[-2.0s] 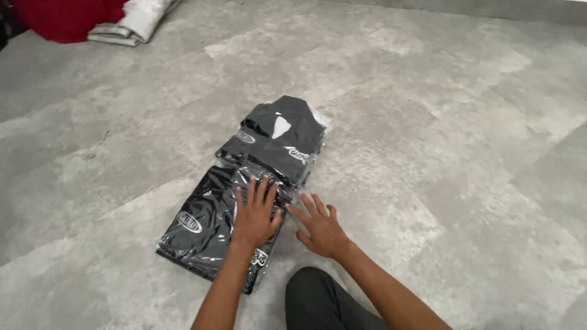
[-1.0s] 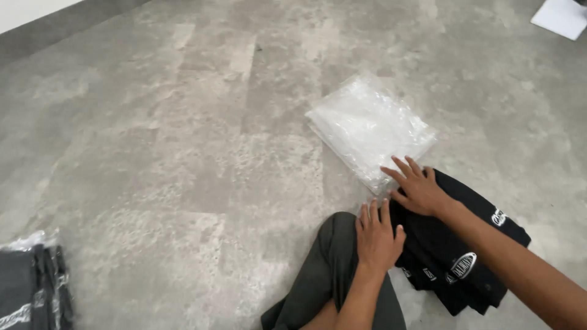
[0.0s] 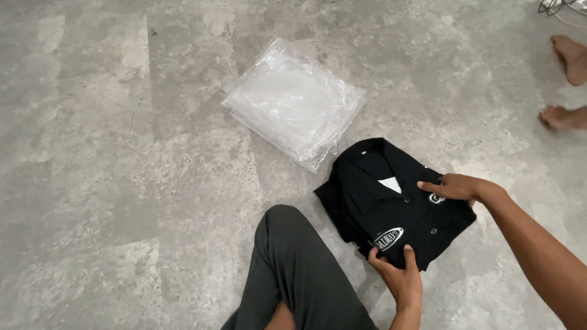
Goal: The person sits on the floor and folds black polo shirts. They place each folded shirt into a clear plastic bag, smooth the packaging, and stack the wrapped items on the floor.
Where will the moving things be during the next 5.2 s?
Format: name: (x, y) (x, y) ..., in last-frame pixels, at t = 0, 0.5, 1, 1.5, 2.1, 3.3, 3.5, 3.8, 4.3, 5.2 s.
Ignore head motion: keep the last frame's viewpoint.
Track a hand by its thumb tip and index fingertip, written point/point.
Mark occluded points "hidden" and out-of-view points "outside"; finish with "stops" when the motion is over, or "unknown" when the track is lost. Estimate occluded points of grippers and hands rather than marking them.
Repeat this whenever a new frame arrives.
folded black polo shirt: (401, 203) (401, 209) (395, 209) (385, 210) (373, 214) (155, 248) (140, 262) (138, 265) (145, 260) (155, 253)
left hand: (404, 246)/(379, 248) (385, 241)/(356, 227) (379, 244)/(350, 205) (372, 246)/(344, 210) (351, 246)/(327, 206) (143, 287)/(111, 267) (132, 301)/(100, 293) (122, 283)/(97, 275) (144, 269)/(115, 265) (257, 180)/(250, 166)
right hand: (417, 182)/(433, 190) (415, 181)/(407, 178) (414, 180)/(412, 165) (398, 181)/(409, 184) (387, 186)/(388, 195) (159, 208)/(158, 183) (145, 225)/(143, 199) (139, 252)/(134, 223) (142, 251)/(136, 225) (286, 132)/(287, 108)

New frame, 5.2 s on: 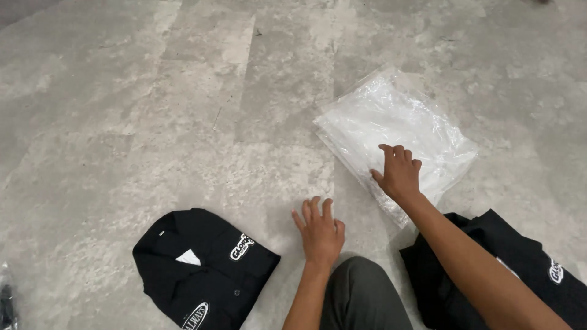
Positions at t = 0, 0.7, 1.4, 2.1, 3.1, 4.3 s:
folded black polo shirt: (204, 270) (204, 270) (204, 270) (204, 270) (204, 270) (209, 206)
clear plastic bag: (395, 142) (358, 159) (239, 250) (192, 319) outside outside
left hand: (335, 222)/(330, 203) (321, 202)/(307, 194) (184, 290)/(184, 272) outside outside/(173, 309) (190, 327)/(173, 305)
right hand: (374, 173)/(382, 148) (321, 183)/(316, 180) (291, 213)/(303, 190) (249, 261)/(254, 256) (203, 288)/(214, 288) (217, 203)/(223, 191)

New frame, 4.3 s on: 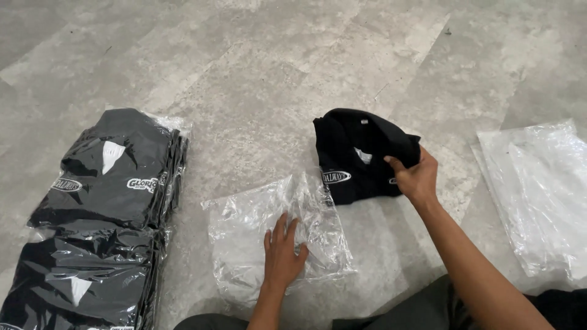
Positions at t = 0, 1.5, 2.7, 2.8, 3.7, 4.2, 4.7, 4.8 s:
folded black polo shirt: (365, 158) (384, 199) (386, 202) (388, 203) (396, 216) (394, 217) (393, 214) (400, 217)
left hand: (303, 244)/(297, 220) (356, 210)/(348, 216) (366, 233)/(355, 241) (368, 234)/(350, 217) (377, 215)/(353, 206) (384, 213)/(387, 221) (391, 220)/(372, 207) (369, 230)/(355, 213)
right hand: (387, 158)/(396, 150) (423, 215)/(428, 220) (421, 223)/(433, 223) (426, 220)/(441, 211) (419, 214)/(428, 219) (383, 246)/(403, 207) (392, 243)/(429, 202) (394, 239)/(435, 199)

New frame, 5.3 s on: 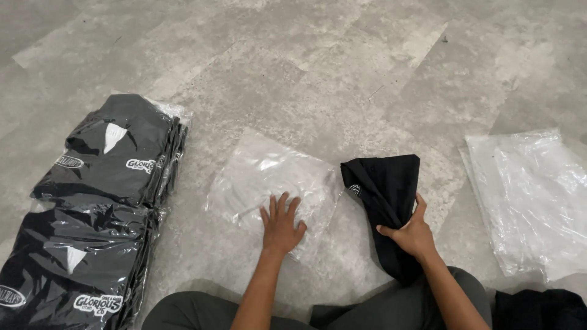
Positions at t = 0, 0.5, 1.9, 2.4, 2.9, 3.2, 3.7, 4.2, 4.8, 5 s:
folded black polo shirt: (387, 210) (387, 211) (345, 226) (322, 223) (308, 228) (304, 219) (300, 220) (285, 195) (270, 180) (272, 180)
clear plastic bag: (273, 191) (292, 180) (276, 161) (278, 162) (260, 175) (274, 179) (281, 185) (279, 189) (275, 184) (278, 184)
left hand: (301, 223)/(298, 201) (301, 233)/(297, 218) (287, 204)/(286, 204) (294, 215)/(296, 209) (293, 221)/(294, 214) (287, 233)/(285, 221) (282, 243)/(273, 240) (285, 248)/(282, 242) (285, 252)/(282, 244) (287, 253)/(284, 244)
right hand: (377, 226)/(416, 194) (377, 227)/(415, 197) (349, 247)/(349, 198) (321, 232)/(331, 207) (308, 240)/(309, 215) (302, 230)/(314, 205) (300, 233)/(319, 209) (285, 212)/(303, 197) (271, 194)/(295, 170) (273, 195)/(299, 163)

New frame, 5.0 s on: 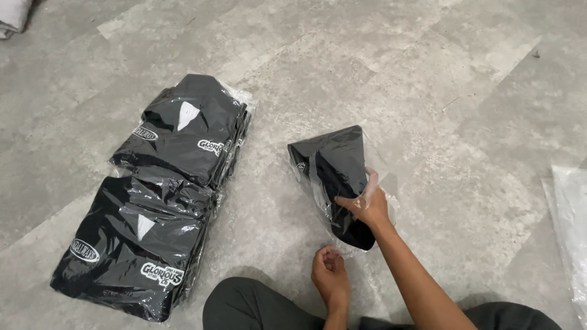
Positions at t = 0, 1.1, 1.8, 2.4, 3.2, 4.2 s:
folded black polo shirt: (336, 182) (350, 187) stops
clear plastic bag: (336, 186) (349, 193) (354, 193) (353, 190) stops
left hand: (337, 259)/(334, 249) (337, 259)/(334, 256) (361, 238)/(345, 213) (342, 232)/(351, 231) (337, 256)/(347, 244) (339, 238)/(338, 238)
right hand: (337, 199)/(366, 169) (326, 214)/(350, 177) (380, 241)/(386, 209) (391, 231)/(390, 227) (400, 233)/(393, 229) (394, 234)/(400, 236)

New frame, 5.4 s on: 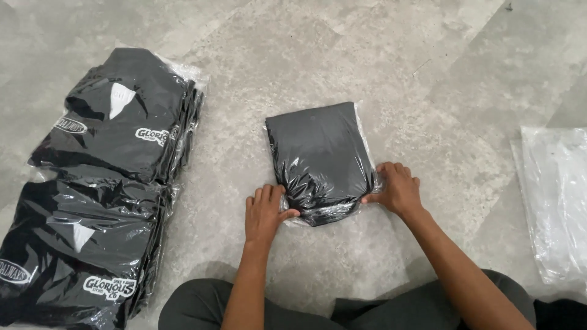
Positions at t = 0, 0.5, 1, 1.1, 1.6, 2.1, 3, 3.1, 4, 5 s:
folded black polo shirt: (318, 162) (320, 161) (329, 173) (331, 175) (330, 185) (331, 186) (332, 186) (331, 187) (331, 188) (348, 203)
clear plastic bag: (319, 164) (321, 164) (331, 176) (333, 178) (332, 187) (332, 188) (334, 188) (333, 189) (331, 190) (349, 203)
left hand: (300, 214)/(281, 192) (289, 213)/(275, 203) (275, 211)/(280, 218) (270, 207)/(280, 216) (289, 230)/(283, 229) (283, 228)/(282, 228) (299, 234)/(292, 232) (299, 235)/(291, 233) (373, 259)/(371, 248) (348, 234)/(352, 243)
right hand: (365, 203)/(379, 174) (379, 193)/(379, 184) (387, 211)/(385, 210) (399, 213)/(393, 210) (397, 215)/(392, 216) (389, 223)/(388, 223) (375, 226)/(381, 219) (374, 225)/(380, 219) (341, 163)/(342, 151) (362, 231)/(353, 223)

